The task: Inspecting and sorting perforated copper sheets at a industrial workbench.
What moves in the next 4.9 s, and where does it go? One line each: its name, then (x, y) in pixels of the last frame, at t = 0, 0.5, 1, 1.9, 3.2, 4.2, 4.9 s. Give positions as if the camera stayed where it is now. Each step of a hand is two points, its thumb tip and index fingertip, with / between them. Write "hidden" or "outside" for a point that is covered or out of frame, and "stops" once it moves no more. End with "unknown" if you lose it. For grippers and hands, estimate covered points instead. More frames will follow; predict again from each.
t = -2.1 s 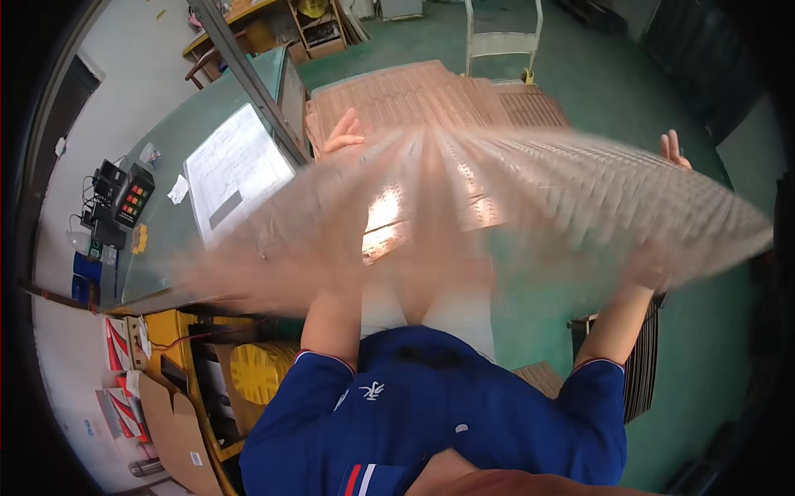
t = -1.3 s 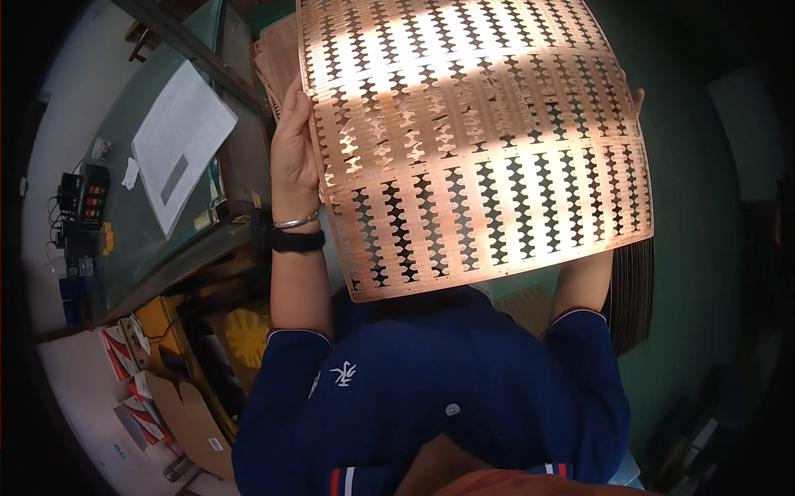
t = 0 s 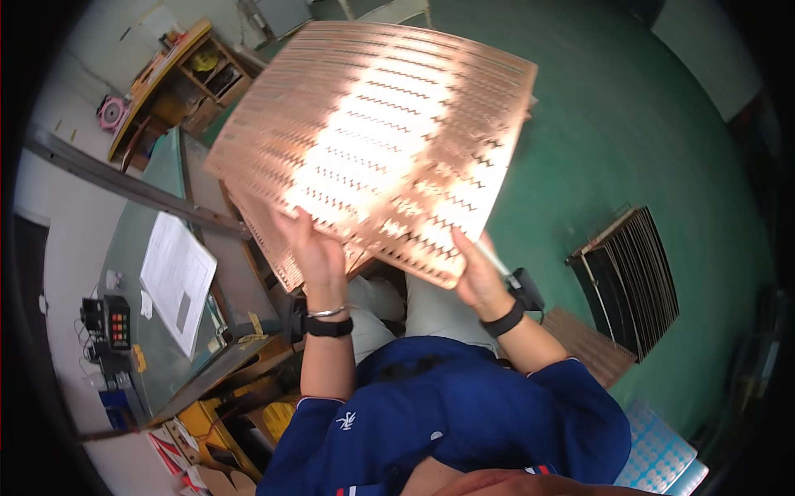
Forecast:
perforated copper sheet: (385, 139) (459, 58) (413, 78) stops
perforated copper sheet: (267, 233) (267, 233) (267, 233) (301, 183) (324, 222) (333, 180) (347, 114)
white pen-shaped craft knife: (492, 258) (560, 149) (535, 146) (489, 141) (597, 212) (596, 175) (610, 150)
left hand: (304, 203)/(273, 189) (331, 257)/(331, 242) (311, 261)/(309, 249) (302, 272)/(293, 265) (297, 269)/(289, 244) (284, 283)/(281, 253) (282, 248)/(265, 226)
right hand: (458, 230)/(450, 210) (532, 119)/(530, 107) (496, 131)/(496, 132) (468, 143)/(466, 131) (564, 182)/(551, 174) (562, 146)/(545, 137) (582, 107)/(569, 96)

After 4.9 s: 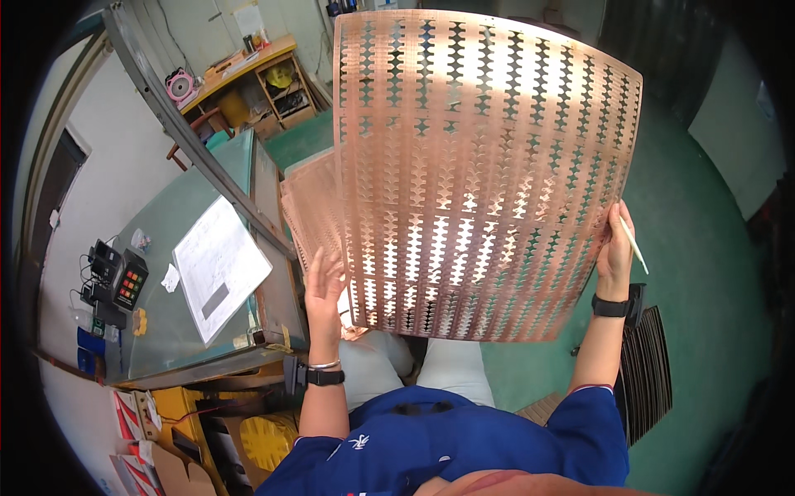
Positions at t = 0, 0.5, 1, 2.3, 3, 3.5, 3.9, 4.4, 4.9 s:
perforated copper sheet: (478, 180) (487, 178) (464, 281) (488, 256) (445, 212) (436, 178) (438, 169) (453, 179) (518, 199)
white pen-shaped craft knife: (632, 242) (641, 250) hidden (631, 261) (615, 311) (605, 313) (601, 312) (597, 322) (592, 314)
left hand: (339, 274)/(325, 251) (348, 221)/(343, 202) (333, 216)/(323, 196) (349, 245)/(355, 221) (318, 251)/(314, 226) (315, 259)/(309, 232) (320, 258)/(314, 231) (341, 252)/(335, 227) (419, 246)/(413, 228)
right hand: (615, 204)/(606, 194) (626, 208)/(618, 195) (641, 200)/(642, 177) (620, 203)/(614, 179) (596, 286)/(589, 275) (586, 288)/(579, 279) (584, 289)/(578, 280) (596, 302)/(571, 274) (576, 282)/(572, 266)

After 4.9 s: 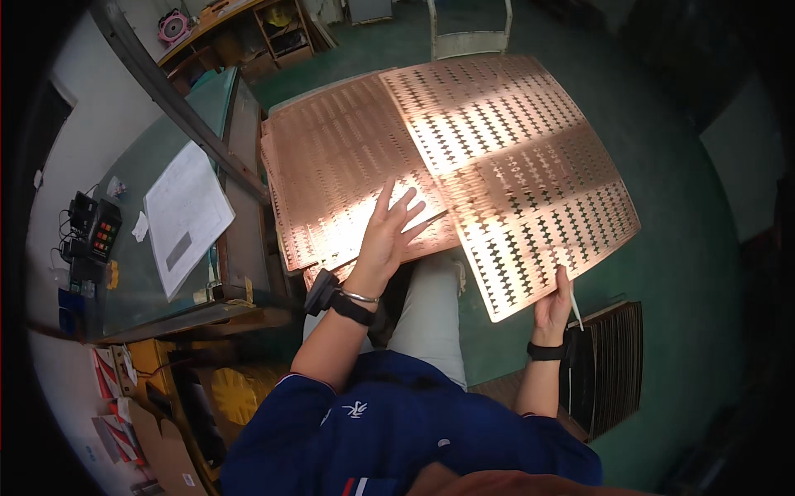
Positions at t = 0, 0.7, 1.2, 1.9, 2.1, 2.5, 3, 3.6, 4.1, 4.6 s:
perforated copper sheet: (515, 167) (529, 118) (491, 128) hidden hidden hidden hidden hidden hidden hidden
perforated copper sheet: (354, 167) (354, 167) (364, 162) (360, 164) (385, 182) (411, 200) (419, 204) (431, 199) (408, 183) (431, 188)
white pen-shaped craft knife: (575, 306) (569, 175) (507, 183) (558, 173) (600, 204) (635, 245) (635, 260) (628, 266) (613, 265) (645, 220)
left hand: (398, 205)/(394, 183) (331, 249)/(333, 238) (305, 244)/(304, 234) (297, 234)/(298, 223) (307, 232)/(312, 206) (327, 239)/(325, 202) (317, 241)/(311, 206) (309, 242)/(302, 207) (301, 251)/(295, 217) (322, 263)/(322, 229)
right hand: (564, 269)/(563, 250) (560, 159)/(551, 161) (496, 168)/(493, 161) (521, 153)/(514, 141) (569, 174)/(560, 158) (613, 206)/(600, 187) (616, 217)/(602, 197) (608, 226)/(595, 204) (588, 238)/(578, 217) (617, 175)/(607, 160)

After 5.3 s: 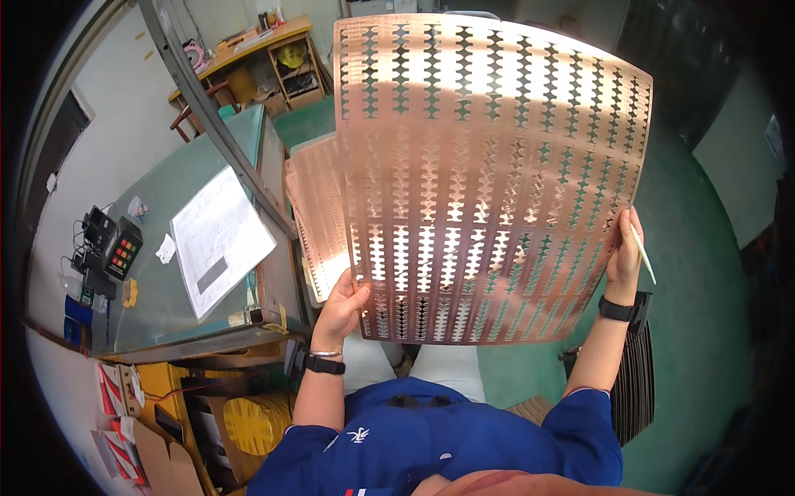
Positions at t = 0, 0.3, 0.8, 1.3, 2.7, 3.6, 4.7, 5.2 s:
perforated copper sheet: (484, 186) (486, 183) (477, 172) (398, 148) (372, 156) (371, 171) (390, 169) (394, 171)
white pen-shaped craft knife: (642, 252) (643, 256) (643, 251) (595, 182) (482, 168) (447, 145) (567, 178) (572, 166)
left hand: (367, 288)/(369, 260) (367, 287)/(370, 260) (349, 273)/(343, 237) (274, 207)/(282, 204) (282, 224)/(286, 221) (285, 235)/(288, 223) (282, 236)/(285, 231) (278, 235)/(282, 232)
right hand: (626, 210)/(616, 201) (628, 216)/(619, 207) (629, 209)/(619, 192) (577, 141)/(563, 133) (440, 154)/(445, 141) (382, 138)/(389, 133) (537, 125)/(516, 108) (556, 132)/(562, 113)

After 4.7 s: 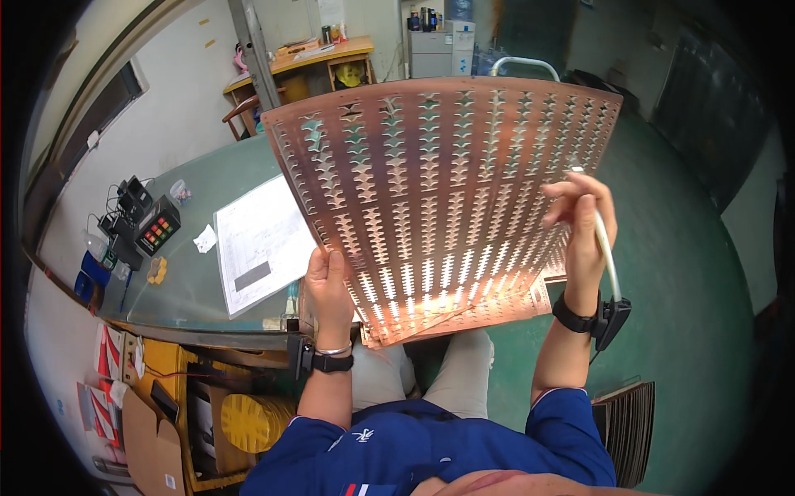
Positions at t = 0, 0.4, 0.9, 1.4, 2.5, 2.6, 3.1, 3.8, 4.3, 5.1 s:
perforated copper sheet: (447, 211) (458, 214) (466, 206) (507, 294) (490, 288) (484, 287) (506, 272) (484, 244) (485, 212) (534, 251)
white pen-shaped craft knife: (604, 244) (606, 229) (611, 229) (623, 275) (633, 352) (631, 356) (624, 362) (609, 355) (602, 357) (587, 363)
left hand: (336, 253)/(339, 250) (333, 252)/(336, 250) (336, 260)/(327, 248) (379, 252)/(368, 220) (379, 263)/(380, 231) (376, 263)/(375, 233) (366, 267)/(363, 236) (369, 278)/(363, 242) (371, 284)/(365, 248) (471, 281)/(461, 260)
right hand: (586, 195)/(570, 177) (597, 196)/(604, 179) (599, 202)/(601, 193) (633, 256)/(631, 228) (636, 320)/(624, 298) (632, 323)/(626, 304) (623, 330)/(622, 313) (607, 332)/(608, 318) (598, 334)/(599, 320) (577, 333)/(574, 319)

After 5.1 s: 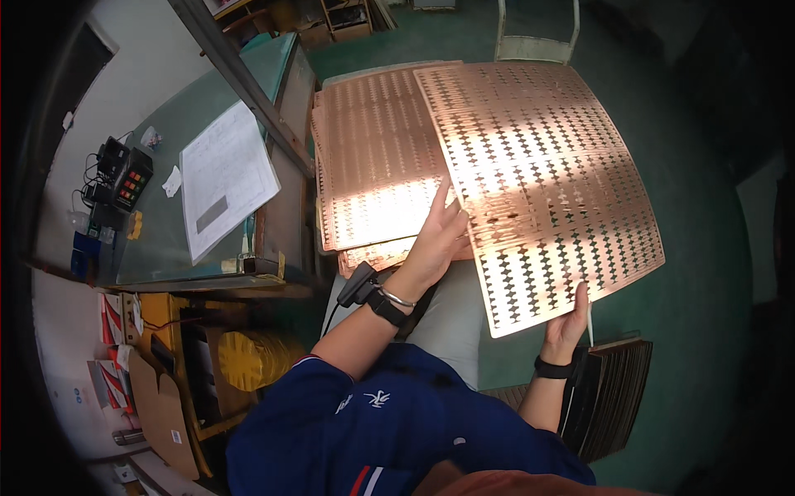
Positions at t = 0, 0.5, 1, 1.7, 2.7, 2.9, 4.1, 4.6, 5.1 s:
perforated copper sheet: (540, 180) (603, 132) (551, 142) (551, 142) (551, 142) (551, 142) hidden hidden hidden
perforated copper sheet: (379, 161) (379, 161) (379, 161) (396, 154) (412, 162) (419, 162) (498, 227) (512, 176) (517, 166)
white pen-shaped craft knife: (590, 322) (643, 216) (574, 196) (540, 210) (573, 194) (602, 215) (678, 231) (680, 260) (667, 279)
left hand: (459, 210)/(450, 182) (369, 233)/(371, 222) (340, 229)/(338, 215) (340, 222)/(338, 208) (354, 203)/(356, 184) (348, 213)/(349, 189) (328, 228)/(335, 200) (318, 171)/(331, 146) (338, 171)/(342, 154)
right hand: (584, 285)/(582, 266) (635, 183)/(629, 176) (565, 180)/(560, 174) (529, 193)/(527, 181) (559, 186)/(558, 176) (577, 196)/(569, 188) (663, 175)/(653, 154) (677, 206)/(670, 188) (670, 228)/(663, 207)

